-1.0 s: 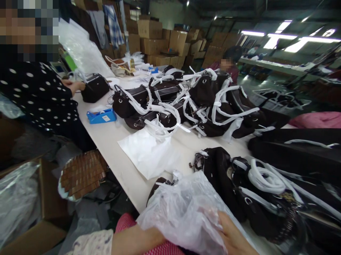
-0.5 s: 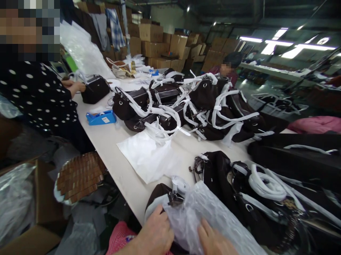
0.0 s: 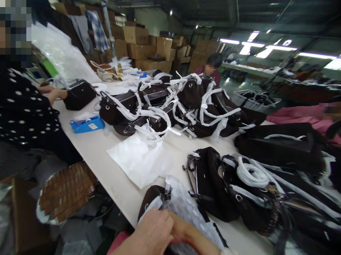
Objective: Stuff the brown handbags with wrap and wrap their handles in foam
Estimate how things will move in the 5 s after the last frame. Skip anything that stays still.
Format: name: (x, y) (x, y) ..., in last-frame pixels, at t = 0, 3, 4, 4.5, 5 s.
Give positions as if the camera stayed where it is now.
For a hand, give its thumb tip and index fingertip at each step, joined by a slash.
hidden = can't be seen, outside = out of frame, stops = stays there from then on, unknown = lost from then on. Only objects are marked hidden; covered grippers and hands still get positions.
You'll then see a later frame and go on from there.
dark brown handbag with foam-wrapped handles: (168, 216) (188, 232) (198, 235) (200, 236) (191, 233)
clear plastic stuffing wrap: hidden hidden hidden (194, 243) (178, 216)
coiled strap in white foam: hidden (175, 190) (193, 235) (196, 222) hidden
left hand: (173, 241)/(167, 234) (173, 184)/(169, 186) (185, 218)/(190, 219) (186, 209)/(189, 207) (188, 251)/(187, 254)

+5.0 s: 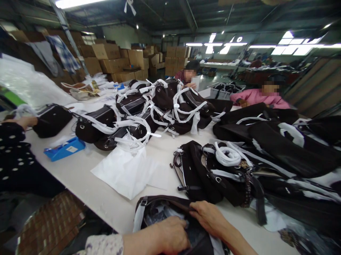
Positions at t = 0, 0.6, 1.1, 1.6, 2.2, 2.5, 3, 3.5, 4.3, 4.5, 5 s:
dark brown handbag with foam-wrapped handles: (176, 227) (177, 230) (176, 228) (169, 229) (170, 229) (166, 227) (168, 223) (174, 229) (177, 224) (179, 224) (180, 221)
clear plastic stuffing wrap: (164, 215) (185, 230) (157, 216) (157, 216) (157, 216) (157, 216) (157, 216) (157, 216) (157, 216) (157, 216) hidden
left hand: (179, 246)/(178, 250) (162, 236)/(164, 224) (145, 224)/(149, 201) (131, 208)/(135, 210) (140, 185)/(139, 190) (133, 190)/(143, 182) (161, 201)/(160, 193) (157, 207)/(163, 209) (186, 200)/(183, 204) (178, 191)/(186, 191) outside
right hand: (193, 212)/(192, 215) (209, 226)/(200, 203) unknown

